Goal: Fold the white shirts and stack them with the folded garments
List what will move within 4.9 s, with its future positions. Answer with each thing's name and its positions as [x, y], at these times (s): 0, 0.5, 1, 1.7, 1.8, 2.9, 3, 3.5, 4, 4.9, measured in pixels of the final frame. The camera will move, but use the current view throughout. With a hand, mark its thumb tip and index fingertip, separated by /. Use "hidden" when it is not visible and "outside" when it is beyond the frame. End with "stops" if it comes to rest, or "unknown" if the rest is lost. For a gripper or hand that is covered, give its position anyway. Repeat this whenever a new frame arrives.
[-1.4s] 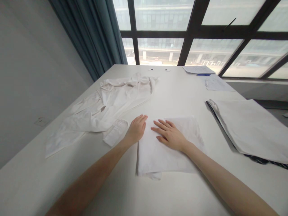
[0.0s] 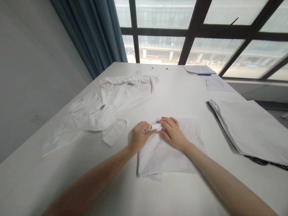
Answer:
folded white shirt: [170, 146] [170, 146] [170, 146] [170, 147] [170, 147] [170, 147] [170, 147] [170, 147] [171, 147] [163, 157]
left hand: [157, 129]/[149, 133] [158, 130]/[154, 128] [152, 126]/[149, 128] [153, 127]/[151, 127] [152, 127]/[149, 128] [157, 131]/[153, 128] [156, 130]/[153, 129] [147, 123]/[151, 125] [144, 119]/[147, 120] [155, 128]/[152, 128]
right hand: [161, 130]/[156, 123] [161, 128]/[159, 123] [164, 126]/[162, 124] [163, 128]/[161, 125] [162, 128]/[161, 126] [162, 130]/[160, 127] [161, 131]/[161, 129] [161, 131]/[160, 130] [174, 121]/[174, 122] [169, 130]/[170, 129]

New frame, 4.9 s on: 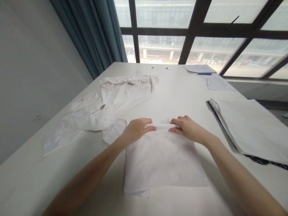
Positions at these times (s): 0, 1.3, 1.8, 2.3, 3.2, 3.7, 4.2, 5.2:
folded white shirt: [163, 156] [164, 160] [161, 156] [161, 159] [164, 148] [164, 148] [168, 137] [169, 137]
left hand: [155, 128]/[152, 128] [154, 126]/[149, 129] [148, 123]/[142, 126] [170, 166]/[172, 146] [173, 176]/[174, 161] [170, 173]/[173, 162] [164, 159]/[170, 149] [170, 165]/[179, 166]
right hand: [169, 129]/[170, 129] [170, 128]/[178, 132] [177, 121]/[183, 127] [174, 132]/[179, 133] [175, 119]/[178, 122] [180, 119]/[180, 120] [184, 113]/[184, 110] [183, 114]/[183, 110]

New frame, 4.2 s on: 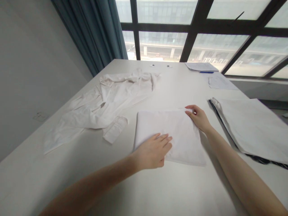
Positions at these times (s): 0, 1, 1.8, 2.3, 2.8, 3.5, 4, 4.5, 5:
folded white shirt: [169, 136] [170, 135] [168, 136] [169, 137] [169, 139] [168, 140] [169, 140] [169, 139] [169, 145]
left hand: [165, 157]/[171, 147] [171, 164]/[180, 164] [166, 155]/[165, 129] [159, 163]/[168, 144] [152, 169]/[164, 157] [159, 130]/[160, 117] [155, 131]/[156, 118] [137, 118]/[144, 111] [142, 119]/[146, 114]
right hand: [185, 111]/[185, 109] [184, 112]/[184, 109] [171, 125]/[168, 117] [181, 154]/[175, 137] [189, 161]/[181, 143] [172, 121]/[168, 113] [182, 122]/[181, 112] [191, 118]/[192, 111] [190, 117]/[191, 110]

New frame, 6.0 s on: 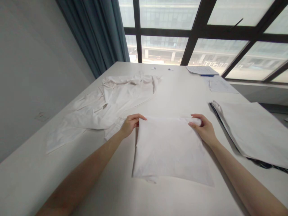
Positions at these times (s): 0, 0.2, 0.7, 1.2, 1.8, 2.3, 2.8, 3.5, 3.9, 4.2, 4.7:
left hand: [141, 120]/[145, 120] [141, 118]/[145, 118] [145, 119]/[147, 116] [144, 118]/[147, 116] [148, 124]/[148, 121] [148, 124]/[147, 122] [148, 123]/[147, 121] [148, 124]/[147, 122] [148, 125]/[148, 122] [149, 125]/[148, 122] [148, 123]/[147, 121]
right hand: [189, 123]/[191, 117] [189, 123]/[191, 117] [190, 122]/[189, 116] [191, 123]/[191, 120] [192, 124]/[190, 121] [190, 125]/[190, 122] [195, 122]/[195, 121] [198, 119]/[195, 121] [198, 119]/[195, 121] [192, 125]/[190, 119] [190, 124]/[191, 121]

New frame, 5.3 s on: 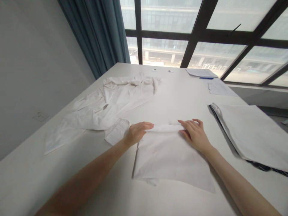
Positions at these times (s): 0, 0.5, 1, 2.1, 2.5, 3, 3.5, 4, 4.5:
folded white shirt: [170, 153] [170, 154] [169, 159] [168, 157] [169, 156] [170, 154] [171, 153] [175, 150] [175, 148]
left hand: [148, 129]/[153, 129] [156, 132]/[160, 126] [159, 134]/[159, 131] [156, 128]/[152, 126] [151, 123]/[148, 123] [147, 120]/[149, 121] [146, 118]/[147, 118] [145, 118]/[146, 116] [149, 121]/[150, 118]
right hand: [181, 130]/[178, 122] [182, 133]/[178, 130] [177, 135]/[176, 132] [182, 129]/[187, 127] [184, 127]/[187, 126] [190, 124]/[190, 119] [189, 127]/[189, 124] [192, 123]/[192, 122] [193, 123]/[194, 121]

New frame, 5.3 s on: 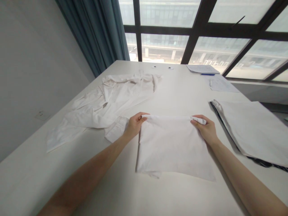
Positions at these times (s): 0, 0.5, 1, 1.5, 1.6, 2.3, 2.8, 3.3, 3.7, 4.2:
folded white shirt: [174, 145] [173, 143] [166, 141] [167, 141] [167, 141] [167, 141] [167, 142] [174, 142] stops
left hand: [148, 117]/[149, 116] [146, 115]/[148, 114] [143, 117]/[148, 115] [167, 157]/[174, 146] [167, 161]/[176, 153] [166, 156]/[176, 152] [146, 121]/[146, 111] [147, 119]/[145, 109] [147, 119]/[148, 116] [147, 119]/[147, 116]
right hand: [191, 121]/[192, 119] [193, 119]/[193, 116] [190, 124]/[186, 121] [181, 130]/[177, 123] [184, 126]/[180, 120] [185, 123]/[187, 113] [187, 123]/[192, 111] [193, 121]/[195, 118] [191, 124]/[191, 121] [189, 124]/[190, 119]

